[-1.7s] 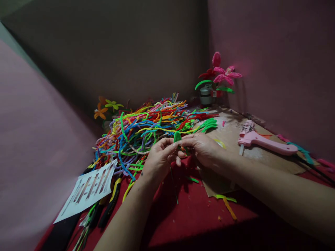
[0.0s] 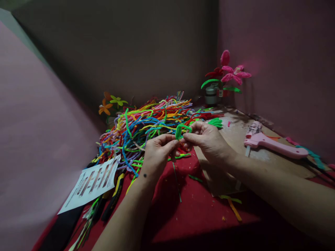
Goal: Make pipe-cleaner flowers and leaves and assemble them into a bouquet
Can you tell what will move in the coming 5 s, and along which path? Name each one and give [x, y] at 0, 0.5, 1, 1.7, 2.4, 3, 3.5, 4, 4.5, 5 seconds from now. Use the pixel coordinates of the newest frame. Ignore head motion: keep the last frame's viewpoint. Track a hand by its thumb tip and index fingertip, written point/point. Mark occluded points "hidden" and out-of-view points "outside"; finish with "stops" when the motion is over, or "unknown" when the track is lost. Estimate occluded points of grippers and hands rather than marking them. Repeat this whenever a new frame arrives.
green pipe-cleaner leaf: [181, 131] [180, 134] [184, 134] [182, 136] [184, 141] [182, 143] [183, 142] [182, 136] [187, 140] [185, 138]
left hand: [181, 141]/[180, 142] [180, 143]/[179, 145] [182, 145]/[182, 141] [185, 143]/[184, 143] [183, 148]/[185, 152] [178, 153]/[180, 155] [175, 145]/[179, 144] [183, 145]/[184, 148] [179, 147]/[182, 150] [183, 144]/[181, 146]
right hand: [182, 134]/[191, 134] [182, 141]/[187, 149] [184, 142]/[187, 149] [180, 143]/[186, 149] [180, 141]/[186, 147] [179, 142]/[184, 147] [181, 138]/[189, 143] [182, 142]/[187, 145] [187, 147]/[189, 145] [188, 148]/[190, 149]

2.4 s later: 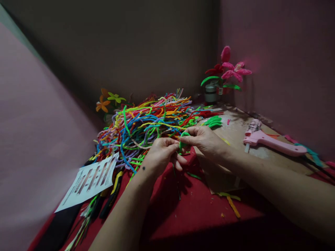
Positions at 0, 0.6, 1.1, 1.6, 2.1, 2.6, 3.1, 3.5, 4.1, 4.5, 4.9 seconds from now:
left hand: [182, 145]/[184, 150] [177, 151]/[179, 152] [174, 143]/[178, 141] [183, 143]/[184, 145] [178, 145]/[181, 147] [182, 141]/[180, 143] [182, 141]/[181, 143] [185, 141]/[182, 145] [186, 144]/[183, 151] [187, 147]/[185, 154] [185, 142]/[185, 149]
right hand: [179, 139]/[185, 144] [178, 139]/[183, 145] [180, 136]/[188, 141] [182, 140]/[186, 143] [187, 144]/[188, 142] [188, 146]/[189, 147] [186, 143]/[188, 142] [186, 143]/[188, 144] [183, 131]/[190, 137] [183, 130]/[190, 138] [184, 128]/[185, 139]

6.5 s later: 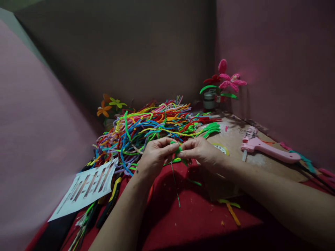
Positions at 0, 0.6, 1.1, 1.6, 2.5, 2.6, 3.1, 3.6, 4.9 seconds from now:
green pipe-cleaner leaf: [177, 148] [178, 154] [179, 154] [178, 151] [180, 152] [179, 153] [175, 150] [175, 148] [186, 134]
left hand: [179, 145]/[178, 147] [179, 150]/[178, 156] [183, 146]/[179, 152] [176, 143]/[176, 148] [181, 147]/[180, 153] [181, 147]/[179, 153] [181, 154]/[182, 157] [180, 150]/[179, 154] [175, 141]/[176, 145]
right hand: [177, 156]/[184, 161] [177, 160]/[186, 163] [179, 159]/[184, 161] [179, 159]/[186, 162] [179, 158]/[183, 162] [179, 158]/[183, 162] [181, 163]/[182, 164] [179, 161]/[181, 165] [182, 141]/[187, 144]

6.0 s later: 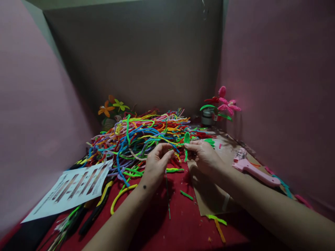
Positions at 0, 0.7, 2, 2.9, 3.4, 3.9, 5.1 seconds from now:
green pipe-cleaner leaf: [187, 142] [181, 153] [181, 155] [182, 157] [182, 156] [185, 153] [180, 162]
red and yellow handled scissors: [126, 196] [126, 196] [126, 196] [126, 196] [136, 201] [135, 204] [167, 190]
left hand: [176, 152]/[175, 152] [179, 156]/[179, 160] [181, 157]/[180, 161] [179, 160]/[178, 165] [138, 190]/[135, 193] [130, 208]/[136, 195] [159, 190]/[166, 175]
right hand: [184, 146]/[190, 150] [181, 160]/[184, 162] [181, 162]/[185, 164] [181, 164]/[187, 166] [180, 161]/[187, 164] [182, 158]/[187, 158] [182, 173]/[185, 169]

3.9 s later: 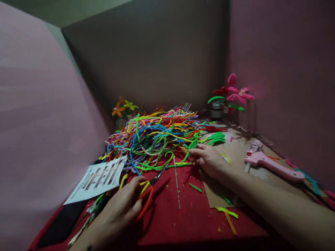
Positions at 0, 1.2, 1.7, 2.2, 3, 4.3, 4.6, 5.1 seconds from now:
green pipe-cleaner leaf: [192, 146] [187, 155] [186, 155] [187, 153] [183, 161] [188, 150] [190, 149] [191, 153]
red and yellow handled scissors: [147, 192] [174, 181] [172, 183] [151, 191] [141, 183] stops
left hand: [143, 195]/[148, 185] [168, 181]/[175, 167] [167, 184]/[169, 180] [151, 187]/[150, 187] [187, 156]/[184, 159] [190, 156]/[186, 163] [193, 161]/[188, 167] [192, 164]/[188, 169]
right hand: [189, 151]/[195, 151] [189, 165]/[193, 161] [185, 166]/[190, 163] [185, 159]/[189, 160] [186, 171]/[183, 169] [185, 155]/[191, 160] [186, 154]/[189, 157] [188, 150]/[188, 151]

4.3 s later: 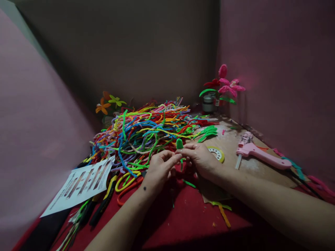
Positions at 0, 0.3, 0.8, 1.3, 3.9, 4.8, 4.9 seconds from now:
green pipe-cleaner leaf: [180, 146] [182, 146] [183, 150] [179, 156] [210, 140] stops
long green pipe cleaner: [146, 167] [146, 167] [146, 167] [146, 167] [146, 167] [162, 162] [162, 162]
left hand: [182, 153]/[178, 160] [185, 158]/[181, 164] [185, 161]/[180, 166] [183, 157]/[178, 169] unknown
right hand: [177, 152]/[183, 156] [178, 151]/[181, 154] [180, 147]/[180, 147] [178, 148]/[176, 153] [175, 184]/[188, 187] [177, 190]/[170, 192] [175, 186]/[173, 189]

